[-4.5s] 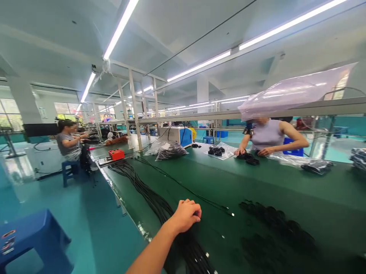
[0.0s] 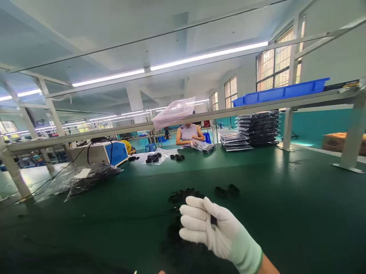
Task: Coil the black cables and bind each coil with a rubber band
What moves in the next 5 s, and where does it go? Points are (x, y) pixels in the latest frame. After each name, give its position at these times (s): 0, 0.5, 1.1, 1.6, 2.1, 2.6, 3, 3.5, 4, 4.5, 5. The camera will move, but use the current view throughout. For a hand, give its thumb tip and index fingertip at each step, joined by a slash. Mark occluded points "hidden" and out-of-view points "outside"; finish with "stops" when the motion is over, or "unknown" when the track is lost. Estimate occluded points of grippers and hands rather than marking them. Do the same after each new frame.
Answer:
black cable: (213, 219) (181, 262) (197, 235) (186, 255) (190, 265) (195, 247) (188, 272) (190, 254) (192, 245) outside outside
right hand: (208, 196)/(208, 211) (183, 268)/outside (190, 216)/(193, 224) (187, 269)/(178, 267) (180, 256)/(172, 264) (189, 232)/(180, 229) (179, 272)/outside (185, 239)/(174, 234) (182, 237)/(176, 229) outside outside

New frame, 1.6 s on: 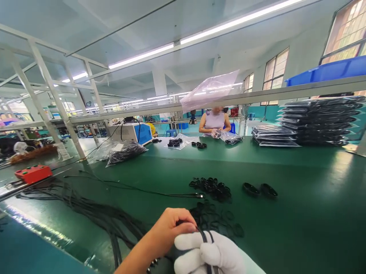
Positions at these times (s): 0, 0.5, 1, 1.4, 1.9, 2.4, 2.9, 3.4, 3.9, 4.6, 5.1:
black cable: (206, 240) (210, 250) (215, 235) (207, 256) (209, 240) (212, 232) (205, 266) (209, 264) outside (210, 268) (208, 262)
left hand: (194, 224)/(193, 232) (202, 256)/(196, 255) (184, 231)/(190, 241) (204, 260)/(195, 256) (186, 233)/(189, 246) (195, 257)/(195, 270) (197, 246)/(194, 252) (199, 255)/(199, 246) (197, 265)/(208, 263) unknown
right hand: (211, 257)/(199, 250) (201, 240)/(192, 244) (213, 221)/(202, 215) (200, 254)/(189, 253) (207, 226)/(194, 217) (203, 223)/(195, 213) (200, 272)/(188, 273) (204, 272)/outside outside unknown

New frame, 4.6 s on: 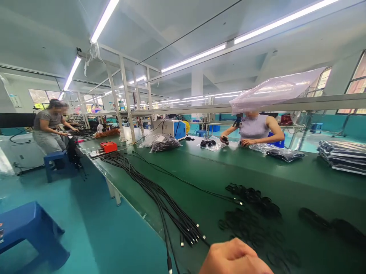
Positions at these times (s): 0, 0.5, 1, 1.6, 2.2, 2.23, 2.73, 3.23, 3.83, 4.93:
black cable: (251, 268) (251, 261) (259, 254) (256, 260) (247, 256) (247, 257) (251, 255) (251, 259) (279, 236) hidden

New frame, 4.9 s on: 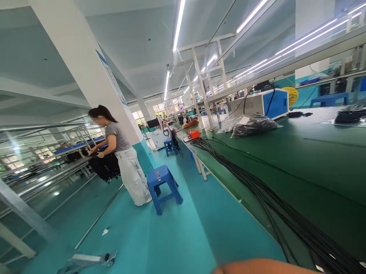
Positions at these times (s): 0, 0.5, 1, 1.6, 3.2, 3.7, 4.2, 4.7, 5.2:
black cable: (286, 169) (286, 169) (286, 169) (286, 169) (286, 169) (316, 188) (319, 185) (320, 170) hidden

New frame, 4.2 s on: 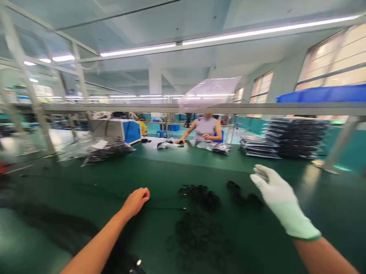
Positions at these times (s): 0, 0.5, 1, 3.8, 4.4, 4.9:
black cable: (146, 199) (143, 191) outside outside outside (212, 253)
left hand: (149, 195)/(151, 199) (143, 188)/(147, 190) (188, 246)/(191, 259) (187, 255)/(183, 258) outside (168, 242)/(173, 252)
right hand: (256, 173)/(257, 165) (226, 198)/(222, 188) (186, 269)/outside outside outside (209, 221)/(198, 211)

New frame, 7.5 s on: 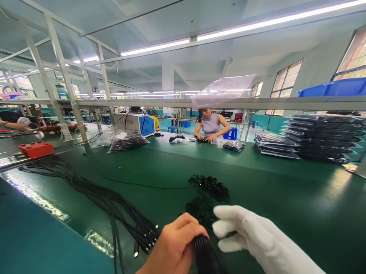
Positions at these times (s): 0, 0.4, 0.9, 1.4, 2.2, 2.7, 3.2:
black cable: (205, 253) (201, 240) (207, 240) (202, 247) (217, 224) (218, 232) (220, 225)
black rubber band: hidden hidden hidden hidden (193, 229) (198, 239) (200, 230)
left hand: (197, 239)/(211, 246) (194, 227)/(207, 234) (196, 230)/(203, 219) (189, 233)/(197, 235) (193, 224)/(189, 229) (191, 226)/(188, 235) (191, 249)/(201, 234)
right hand: (234, 235)/(212, 220) (196, 273)/(183, 232) (199, 240)/(186, 234) (190, 259)/(188, 260) (204, 218)/(204, 210) (215, 242)/(200, 230) (205, 234)/(199, 213)

